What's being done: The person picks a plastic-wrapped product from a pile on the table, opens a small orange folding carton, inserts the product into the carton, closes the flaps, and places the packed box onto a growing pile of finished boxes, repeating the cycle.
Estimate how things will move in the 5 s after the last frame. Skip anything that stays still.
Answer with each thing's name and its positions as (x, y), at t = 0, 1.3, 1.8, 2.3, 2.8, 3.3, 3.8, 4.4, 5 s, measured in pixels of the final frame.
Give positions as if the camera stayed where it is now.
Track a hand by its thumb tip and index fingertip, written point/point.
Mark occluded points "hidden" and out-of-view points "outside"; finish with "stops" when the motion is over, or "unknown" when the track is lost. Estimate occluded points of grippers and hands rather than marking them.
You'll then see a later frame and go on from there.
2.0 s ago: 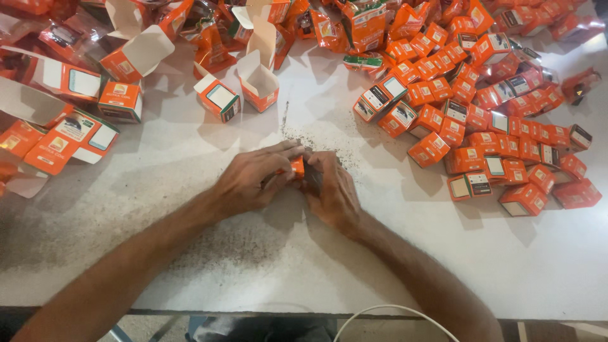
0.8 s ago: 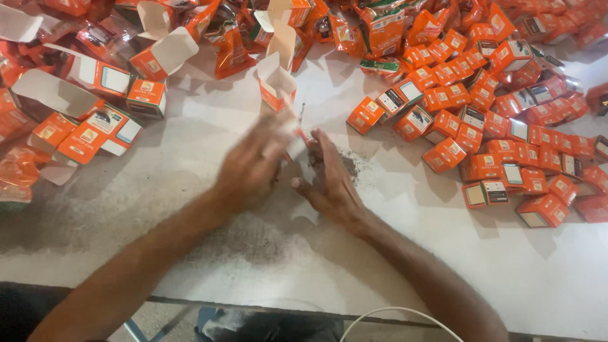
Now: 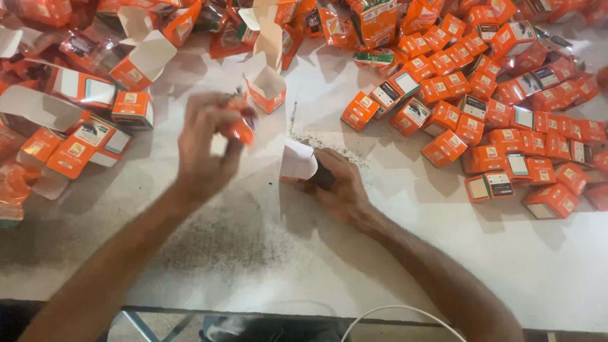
small orange carton: (300, 165) (300, 150) (300, 150) (303, 158) (306, 155) (363, 108) (400, 118) stops
small orange carton: (266, 87) (266, 87) (266, 87) (266, 87) (266, 87) (266, 87) (351, 135) (338, 152) (340, 164)
orange plastic-wrapped product: (237, 120) (296, 152) hidden hidden hidden hidden hidden hidden hidden
orange plastic-wrapped product: hidden hidden hidden hidden hidden hidden hidden (340, 80) (337, 151)
left hand: (249, 132)/(241, 115) (298, 146)/(294, 138) (294, 138)/(295, 139) (306, 169)/(311, 150) (308, 180)/(306, 167) (280, 112)/(265, 75) (340, 100)/(337, 74) (342, 91)/(345, 71) (335, 176)/(340, 144)
right hand: (302, 188)/(303, 159) (309, 177)/(312, 140) (310, 172)/(306, 145) (317, 168)/(328, 139) (313, 172)/(322, 134) (347, 118)/(370, 89) (338, 150)/(357, 113) (333, 172)/(342, 145) (335, 176)/(341, 152)

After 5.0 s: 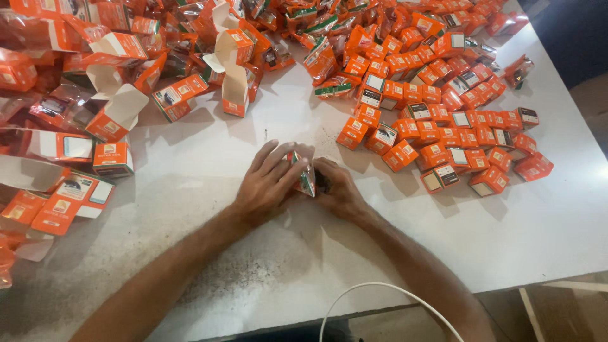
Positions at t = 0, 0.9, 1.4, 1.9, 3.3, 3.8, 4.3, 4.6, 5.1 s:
small orange carton: (306, 181) (289, 179) (285, 183) (286, 187) (355, 122) stops
small orange carton: (235, 93) (235, 93) (235, 93) (235, 93) (310, 149) (320, 158) (298, 184) (293, 180) (287, 179)
orange plastic-wrapped product: (301, 169) (291, 180) hidden hidden hidden hidden hidden hidden hidden
orange plastic-wrapped product: (334, 89) (334, 89) (334, 89) (334, 89) (334, 89) (335, 108) (291, 180) (295, 183) (286, 184)
left hand: (304, 191)/(302, 162) (290, 176)/(287, 171) (274, 175)/(286, 173) (283, 200)/(288, 180) (291, 138)/(295, 117) (326, 115)/(338, 95) (269, 182)/(266, 174) (279, 191)/(285, 166) (281, 173)/(268, 155)
right hand: (303, 191)/(305, 169) (291, 197)/(293, 168) (297, 202)/(291, 175) (296, 199)/(303, 172) (308, 163)/(333, 124) (307, 174)/(320, 146) (288, 198)/(291, 170) (290, 198)/(289, 167) (289, 198)/(295, 163)

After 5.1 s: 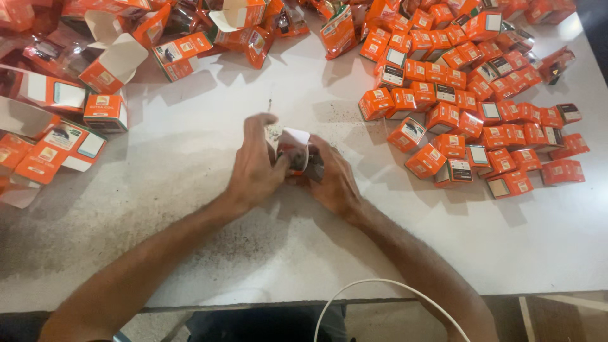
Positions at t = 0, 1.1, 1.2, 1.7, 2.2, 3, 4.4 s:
small orange carton: (295, 157) (297, 159) (297, 158) (325, 127) (356, 75) stops
small orange carton: (241, 13) (241, 13) (241, 13) (241, 13) (320, 104) (305, 154) (291, 153)
orange plastic-wrapped product: (248, 44) (248, 44) (248, 44) (248, 44) (248, 44) (280, 143) (289, 154)
left hand: (291, 151)/(279, 130) (289, 175)/(293, 156) (289, 171)/(292, 157) (284, 151)/(287, 129) (295, 84)/(304, 86) (280, 148)/(286, 136) (280, 145)/(289, 141)
right hand: (296, 178)/(306, 142) (301, 176)/(315, 152) (300, 175)/(315, 152) (318, 147)/(329, 115) (314, 143)/(348, 103) (298, 169)/(303, 148) (294, 172)/(295, 148)

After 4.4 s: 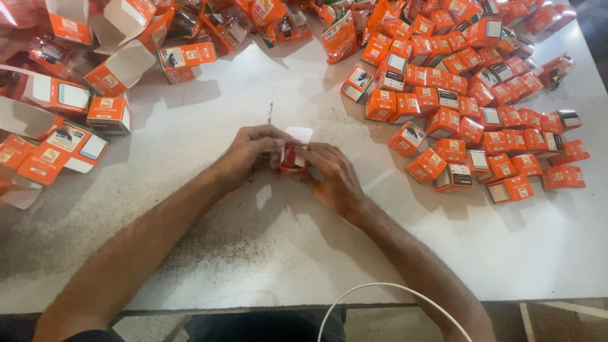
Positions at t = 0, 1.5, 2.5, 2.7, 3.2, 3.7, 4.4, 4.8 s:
small orange carton: (294, 156) (307, 144) (357, 104) stops
small orange carton: (184, 62) (184, 62) (305, 155) (302, 158) (307, 164) (296, 151) (293, 153) (300, 155)
orange plastic-wrapped product: hidden hidden (262, 60) (278, 108) (304, 150) (294, 153) hidden hidden
left hand: (282, 148)/(291, 144) (282, 166)/(284, 144) (273, 77)/(273, 48) (282, 112)/(282, 89) (300, 175)/(303, 148) (295, 151)/(284, 129) (289, 149)/(289, 143) (288, 168)/(294, 154)
right hand: (296, 175)/(297, 151) (316, 157)/(324, 126) (301, 174)/(304, 142) (300, 179)/(304, 152) (302, 173)/(304, 149) (299, 173)/(306, 140) (298, 172)/(298, 146) (301, 171)/(316, 150)

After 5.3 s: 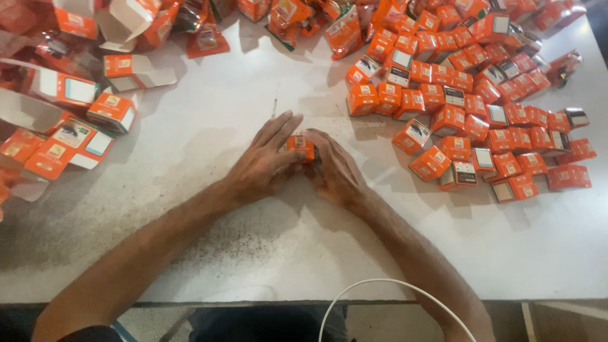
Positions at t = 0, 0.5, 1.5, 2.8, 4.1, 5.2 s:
small orange carton: (301, 147) (363, 83) stops
small orange carton: hidden hidden (330, 147) (300, 158) (303, 159) (349, 114)
orange plastic-wrapped product: hidden hidden (234, 50) (301, 160) hidden hidden
left hand: (294, 169)/(298, 154) (159, 46)/(178, 16) (229, 74)/(242, 58) (294, 158)/(291, 132) (299, 175)/(302, 149) (295, 161)/(293, 126)
right hand: (309, 162)/(316, 129) (325, 137)/(333, 108) (318, 157)/(334, 126) (304, 176)/(308, 142) (310, 182)/(309, 155) (339, 129)/(356, 97)

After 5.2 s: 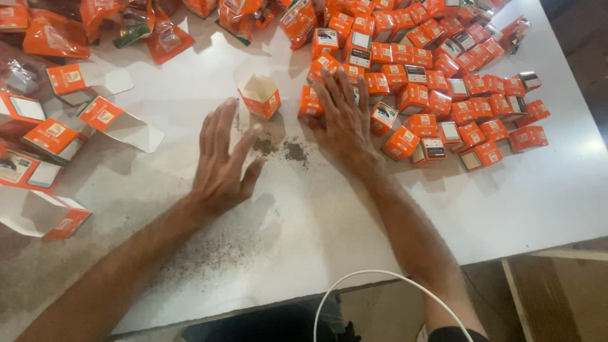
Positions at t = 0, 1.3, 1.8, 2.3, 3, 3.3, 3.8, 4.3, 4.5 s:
small orange carton: (312, 103) (334, 60) stops
small orange carton: (259, 96) (278, 126) (264, 156) (253, 148) (235, 147) (241, 149) (249, 154) (244, 155) (247, 143)
orange plastic-wrapped product: hidden (257, 74) (263, 152) (263, 147) (256, 144) hidden hidden hidden hidden
left hand: (264, 158)/(255, 122) (261, 82)/(258, 60) (252, 161)/(258, 148) (260, 146)/(259, 133) (248, 143)/(249, 137) (257, 135)/(250, 135) (256, 160)/(258, 142) (261, 169)/(257, 155) (238, 154)/(241, 132)
right hand: (305, 119)/(318, 84) (279, 148)/(283, 116) (270, 165)/(267, 141) (272, 166)/(264, 132) (269, 163)/(257, 135) (263, 162)/(262, 145) (272, 160)/(278, 130) (269, 161)/(268, 125) (276, 139)/(281, 102)

